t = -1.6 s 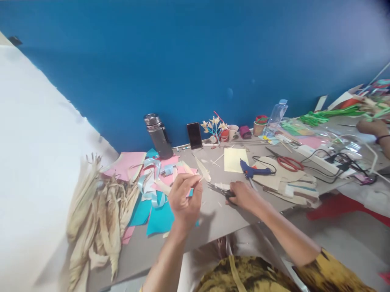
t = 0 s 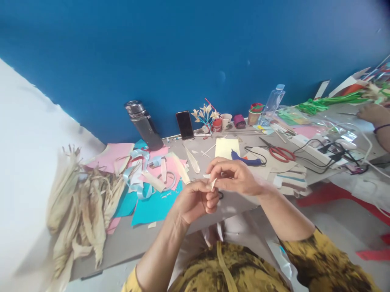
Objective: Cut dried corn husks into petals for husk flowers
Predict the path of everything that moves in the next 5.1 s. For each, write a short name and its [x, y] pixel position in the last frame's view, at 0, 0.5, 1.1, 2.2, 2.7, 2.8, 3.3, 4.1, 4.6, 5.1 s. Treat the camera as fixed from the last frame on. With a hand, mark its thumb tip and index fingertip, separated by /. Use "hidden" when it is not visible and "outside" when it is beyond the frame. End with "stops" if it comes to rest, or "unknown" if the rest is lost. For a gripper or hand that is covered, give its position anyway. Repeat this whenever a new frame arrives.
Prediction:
small corn husk petal: [213, 184] [212, 184] [218, 199] [221, 206] [217, 198] [217, 199] [215, 199] [215, 199] [218, 197] [219, 200]
left hand: [211, 189]/[210, 193] [213, 188]/[211, 194] [221, 202]/[216, 206] [223, 205]/[217, 207] [220, 201]/[216, 204] [219, 204]/[215, 206] [219, 201]/[215, 206] [214, 201]/[216, 206] [220, 200]/[219, 205] [224, 203]/[222, 207]
right hand: [214, 185]/[211, 183] [217, 185]/[217, 188] [221, 190]/[222, 194] [221, 197]/[221, 193] [217, 196]/[219, 191] [217, 196]/[219, 191] [217, 197]/[221, 194] [218, 196]/[221, 195] [216, 200]/[219, 193] [221, 199]/[221, 195]

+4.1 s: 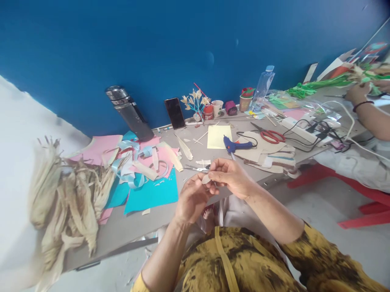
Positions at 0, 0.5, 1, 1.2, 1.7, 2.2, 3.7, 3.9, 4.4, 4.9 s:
small corn husk petal: [206, 178] [209, 176] [210, 179] [212, 181] [209, 184] [208, 185] [195, 125] [194, 126] [193, 129] hidden
left hand: [205, 180]/[207, 186] [211, 179]/[211, 185] [215, 181]/[214, 186] [216, 183]/[213, 187] [212, 187]/[209, 190] [208, 191]/[207, 195] [186, 141]/[185, 144] [186, 139]/[186, 144] [190, 130]/[187, 134] [187, 130]/[187, 130]
right hand: [208, 174]/[213, 175] [207, 179]/[210, 174] [212, 177]/[212, 175] [213, 173]/[211, 172] [212, 182]/[209, 176] [218, 177]/[213, 175] [195, 131]/[199, 129] [194, 129]/[196, 127] [191, 130]/[194, 130] [197, 123]/[198, 122]

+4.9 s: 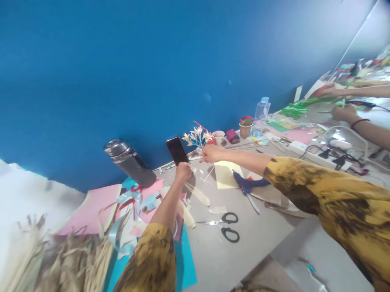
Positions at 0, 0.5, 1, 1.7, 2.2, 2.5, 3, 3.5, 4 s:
short rectangular corn husk strip: [218, 210] [218, 210] [218, 210] [220, 213] [225, 233] [231, 247] [236, 265] [228, 262] [227, 261]
left hand: [193, 168]/[193, 168] [181, 251]/[183, 243] [202, 251]/[206, 255] [196, 232]/[199, 232] [220, 244]/[221, 257] [230, 260]/[230, 267] [236, 282]/[233, 285] [226, 275]/[222, 279] [222, 262]/[225, 253]
right hand: [205, 164]/[205, 163] [255, 236]/[270, 256] [237, 235]/[240, 246] [225, 212]/[220, 213] [234, 245]/[223, 223] [230, 257]/[227, 243] [244, 247]/[237, 250] [237, 242]/[236, 241] [224, 250]/[228, 247]

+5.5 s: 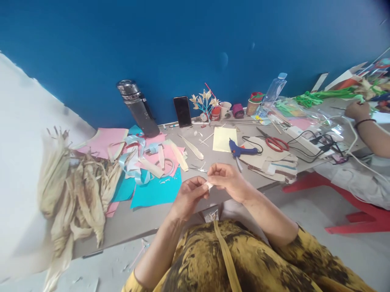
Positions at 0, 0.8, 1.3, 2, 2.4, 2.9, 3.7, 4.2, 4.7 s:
short rectangular corn husk strip: [209, 185] [211, 182] [211, 184] [210, 180] [209, 176] [209, 174] [212, 174] [204, 175] [193, 168]
left hand: [209, 185]/[207, 189] [209, 186]/[207, 191] [210, 187]/[207, 191] [208, 184]/[205, 188] [207, 181]/[203, 185] [208, 178]/[204, 182] [212, 181]/[208, 182] [203, 180]/[201, 183] [195, 176]/[191, 174]
right hand: [207, 180]/[210, 178] [221, 168]/[212, 174] [212, 176]/[208, 175] [216, 167]/[210, 172] [218, 165]/[216, 168] [217, 166]/[211, 165] [219, 164]/[216, 168] [215, 164]/[218, 168] [215, 178]/[216, 172]

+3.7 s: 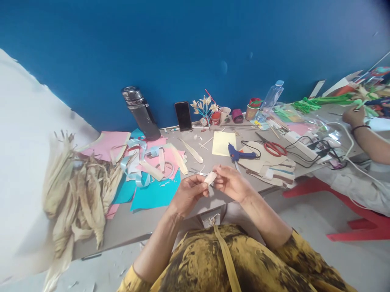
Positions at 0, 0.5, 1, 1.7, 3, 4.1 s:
black-handled scissors: [204, 174] [204, 174] [206, 177] [208, 177] [206, 186] [210, 188]
short rectangular corn husk strip: [210, 178] [203, 178] [192, 171] [188, 171] [194, 168] [199, 172]
left hand: [210, 184]/[206, 186] [202, 184]/[199, 187] [194, 180]/[190, 178] [192, 176]/[188, 180] [198, 169]/[195, 170] [207, 174]/[203, 175]
right hand: [217, 168]/[214, 172] [213, 168]/[216, 172] [213, 182]/[214, 176] [211, 190]/[208, 186] [202, 199]/[203, 201] [203, 199]/[211, 205]

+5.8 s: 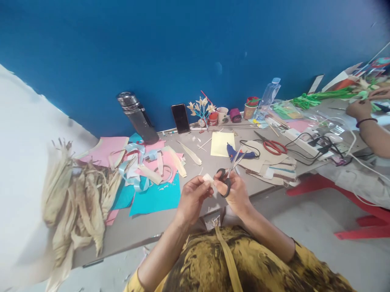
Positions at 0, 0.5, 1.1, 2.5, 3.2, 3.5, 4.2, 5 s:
black-handled scissors: [227, 173] [223, 171] [222, 173] [215, 193] [213, 196] [213, 196] [216, 196] [227, 176]
short rectangular corn husk strip: [208, 179] [205, 179] [204, 180] [203, 179] [203, 183] [203, 183] [197, 183] [210, 188]
left hand: [211, 182]/[210, 187] [211, 186]/[210, 188] [211, 188]/[211, 186] [205, 185]/[204, 188] [205, 188]/[202, 191] [204, 188]/[202, 190] [198, 188]/[194, 189] [210, 192]/[209, 193]
right hand: [214, 182]/[217, 178] [211, 180]/[214, 178] [208, 182]/[212, 179] [219, 205]/[216, 214] [217, 209]/[218, 221] [211, 210]/[221, 223] [216, 210]/[218, 220] [213, 187]/[216, 183]

